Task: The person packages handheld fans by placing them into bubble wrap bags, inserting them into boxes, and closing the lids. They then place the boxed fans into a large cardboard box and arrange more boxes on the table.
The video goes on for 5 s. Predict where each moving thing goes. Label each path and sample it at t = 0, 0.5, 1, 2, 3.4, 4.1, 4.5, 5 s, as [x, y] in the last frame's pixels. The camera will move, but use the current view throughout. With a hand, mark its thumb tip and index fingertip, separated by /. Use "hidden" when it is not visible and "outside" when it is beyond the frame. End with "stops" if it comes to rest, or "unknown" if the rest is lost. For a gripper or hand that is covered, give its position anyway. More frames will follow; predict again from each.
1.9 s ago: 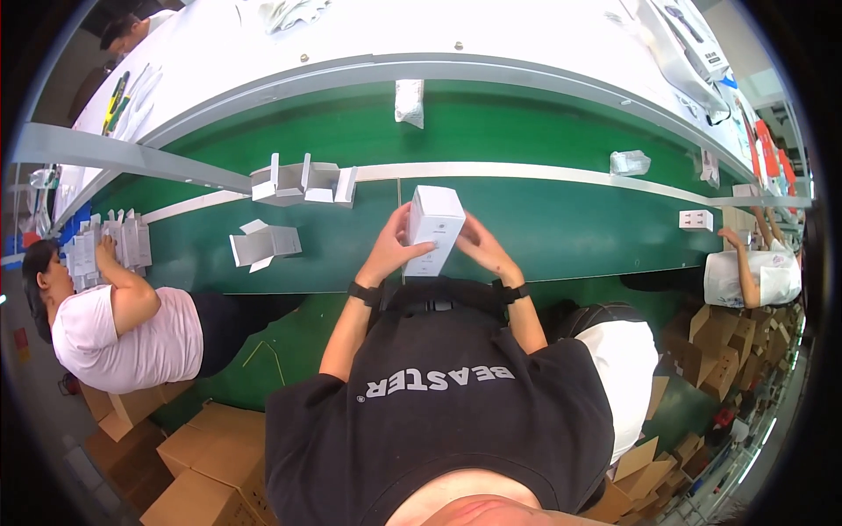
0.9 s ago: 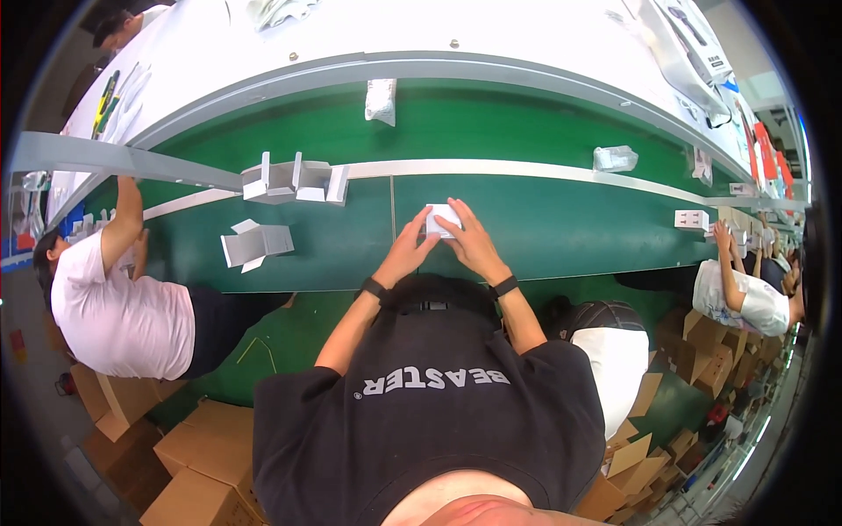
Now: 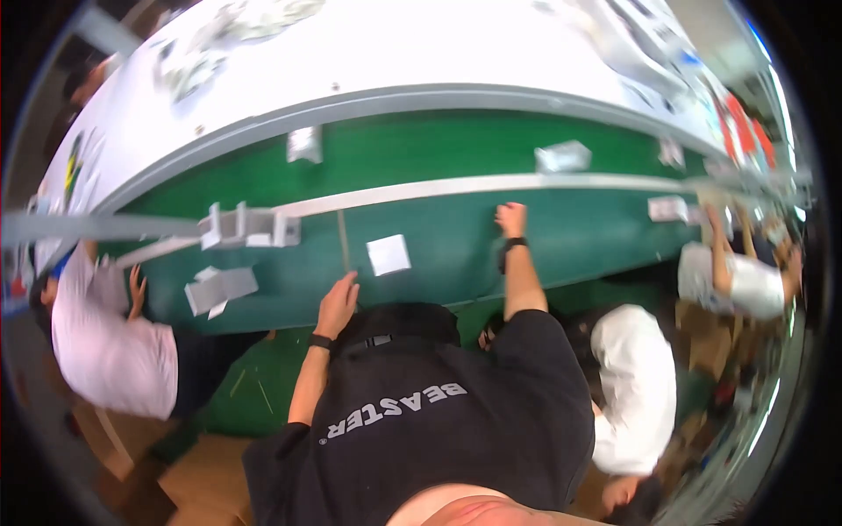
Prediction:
bubble-wrapped handheld fan: [563, 158] [557, 157] [470, 138] [314, 350] [288, 332] [169, 385] [152, 363] [145, 368]
left hand: [354, 284]/[349, 267] [336, 411]/[338, 409] [299, 356]/[296, 352] [370, 334]/[346, 273] [343, 315]/[321, 236] [335, 319]/[322, 291] [250, 300]/[233, 304] [228, 303]/[222, 298]
right hand: [500, 208]/[502, 210] [541, 145]/[556, 147] [502, 179]/[513, 166] [370, 360]/[367, 305] [348, 362]/[365, 301] [320, 354]/[318, 301] [322, 312]/[329, 287] [337, 312]/[342, 295]

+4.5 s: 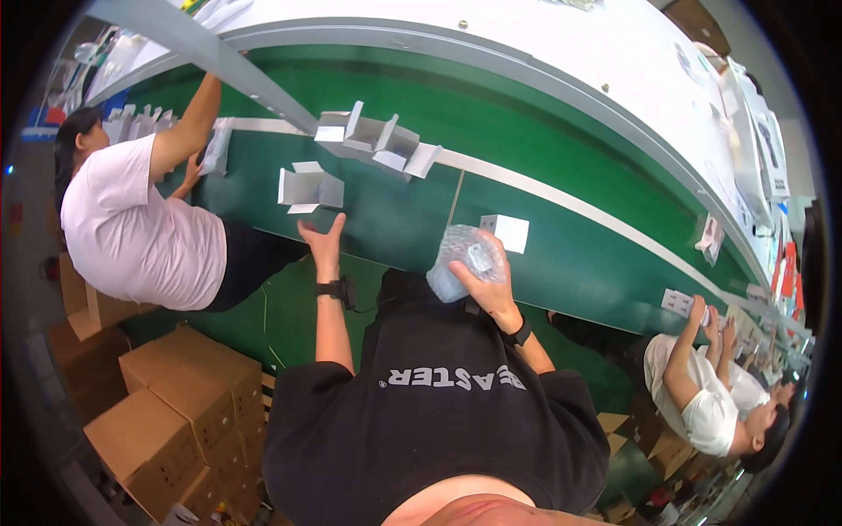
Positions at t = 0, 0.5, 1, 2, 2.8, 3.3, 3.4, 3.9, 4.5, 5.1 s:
bubble-wrapped handheld fan: [464, 262] [468, 272] [469, 263] [486, 231] [446, 244] hidden hidden hidden hidden hidden
white fan box: [312, 188] [318, 202] [347, 233] [437, 248] [430, 249] [440, 237] [435, 238] [420, 238] [420, 234] [426, 235]
small bagged cable: hidden hidden hidden [385, 205] [385, 205] [385, 205] [385, 205] [386, 194] [401, 260] hidden
left hand: [338, 213]/[313, 209] [315, 207]/[303, 199] [333, 233]/[364, 230] [440, 274]/[425, 230] [431, 274]/[433, 232] [422, 259]/[427, 215] [417, 261]/[424, 219] [389, 218]/[398, 189] [394, 260]/[396, 252] [416, 235]/[416, 224]
right hand: [456, 258]/[471, 238] [469, 263]/[479, 249] [473, 250]/[485, 238] [498, 222]/[511, 215] [442, 251]/[458, 234] [437, 254]/[435, 241] [438, 247]/[437, 234] [434, 253]/[426, 242] stops

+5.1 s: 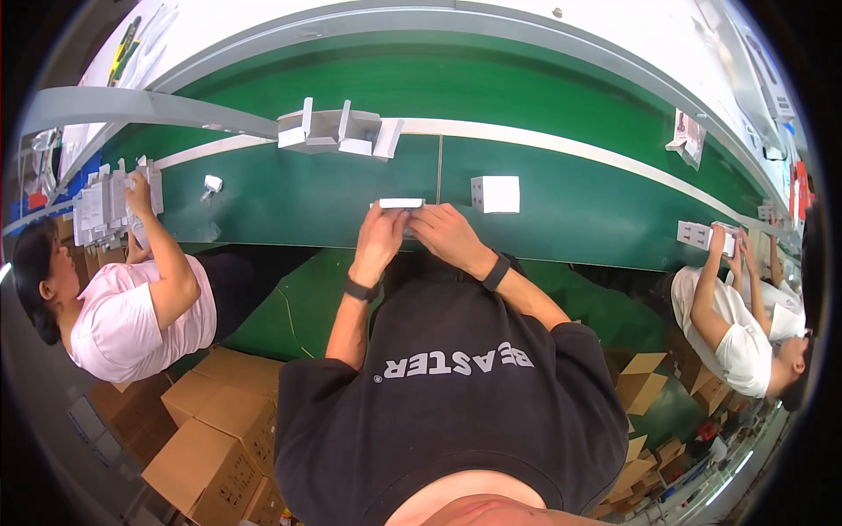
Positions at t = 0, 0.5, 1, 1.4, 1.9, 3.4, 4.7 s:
white fan box: [405, 217] [408, 219] [413, 219] [407, 219] [408, 221] [408, 207] [455, 191]
left hand: [401, 216]/[398, 205] [398, 222]/[399, 213] [405, 221]/[405, 214] [397, 225]/[401, 214] [388, 220]/[387, 199] [414, 225]/[388, 180] [451, 210]/[443, 188]
right hand: [421, 232]/[413, 223] [428, 227]/[420, 215] [435, 218]/[432, 204] [415, 218]/[412, 199] [421, 215]/[409, 202] [417, 219]/[404, 204] [452, 111]/[463, 99]

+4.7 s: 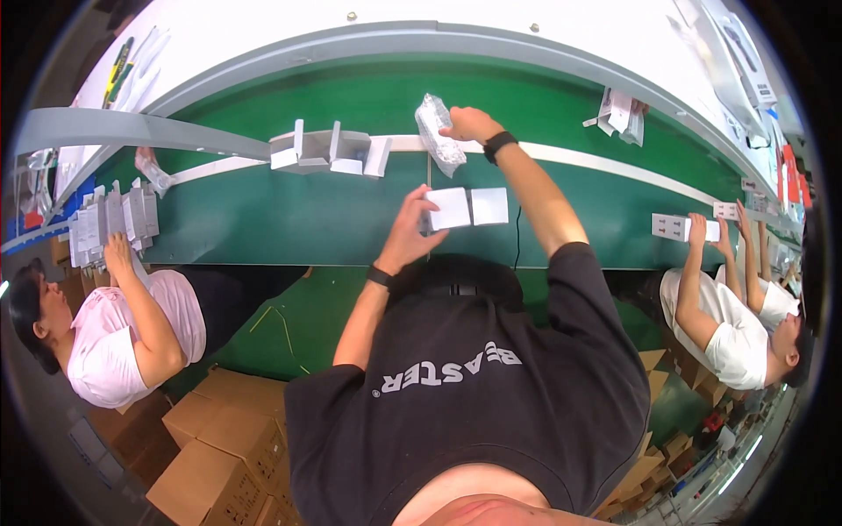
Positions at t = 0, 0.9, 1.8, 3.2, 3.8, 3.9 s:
white fan box: [446, 209] [466, 211] stops
bubble-wrapped handheld fan: [439, 134] [468, 134] [463, 283] [475, 269] [465, 288] [466, 287]
left hand: [442, 228]/[435, 207] [450, 226]/[432, 180] [475, 284]/[443, 202] [474, 284]/[467, 260] [377, 179]/[374, 160] [376, 181]/[373, 162]
right hand: [441, 131]/[452, 120] [495, 166]/[489, 122] [472, 289]/[445, 256] [445, 292]/[447, 241] [462, 302]/[465, 274] [462, 303]/[466, 274]

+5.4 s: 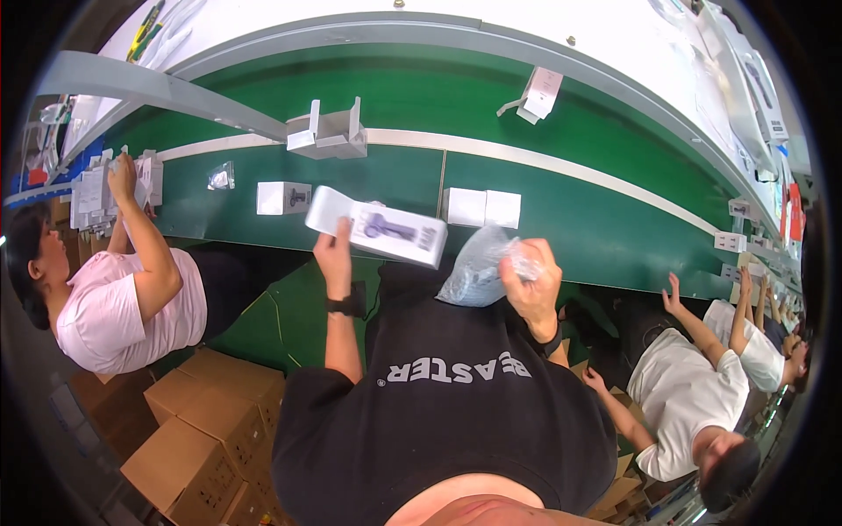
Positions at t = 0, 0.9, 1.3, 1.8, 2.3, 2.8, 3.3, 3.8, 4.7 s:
bubble-wrapped handheld fan: [484, 267] [467, 225] [436, 254] hidden hidden hidden hidden hidden hidden
white fan box: [379, 227] [441, 269] [438, 282] [423, 265] [419, 276] [425, 274] [430, 274] [432, 273] [424, 272]
small bagged cable: hidden [385, 222] [385, 222] [385, 222] [392, 228] [420, 259] [422, 266] [426, 264] hidden
left hand: [348, 226]/[348, 216] [430, 272]/[438, 268] [426, 281]/[433, 278] [403, 285]/[408, 277] [387, 231]/[387, 216] [413, 266]/[410, 256] [420, 264]/[414, 260] [410, 274]/[413, 260] [417, 269]/[413, 254]
right hand: [507, 257]/[517, 244] [503, 223]/[509, 210] [457, 261]/[450, 240] [438, 272]/[430, 261] [432, 277]/[429, 273] [433, 274]/[432, 270] [438, 273]/[433, 267] [454, 281]/[444, 265] [448, 268]/[447, 251]

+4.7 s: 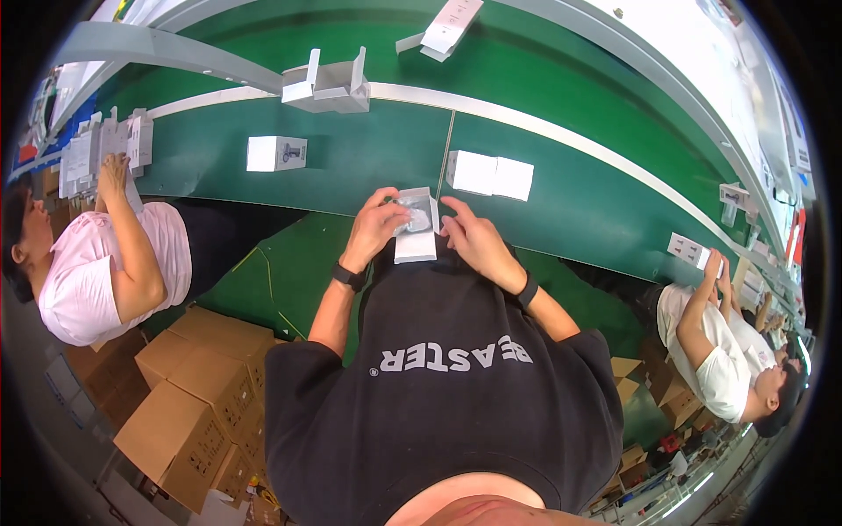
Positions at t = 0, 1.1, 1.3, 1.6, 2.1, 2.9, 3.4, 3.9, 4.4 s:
white fan box: [416, 225] [421, 233] [419, 232] [422, 232] [422, 226] [419, 225] [420, 224] [424, 226] [422, 205]
left hand: [408, 223]/[405, 208] [419, 229]/[415, 206] [418, 224]/[413, 202] [419, 225]/[414, 204] [404, 226]/[413, 207] [406, 217]/[415, 211] [406, 214]/[415, 208] [416, 225]/[419, 204] [412, 226]/[419, 179]
right hand: [440, 222]/[440, 206] [434, 230]/[429, 207] [442, 256]/[426, 231] [446, 262]/[429, 243] [434, 226]/[431, 212] [423, 218]/[424, 212] [425, 211]/[426, 205] [432, 215]/[434, 200] [514, 200]/[526, 161]

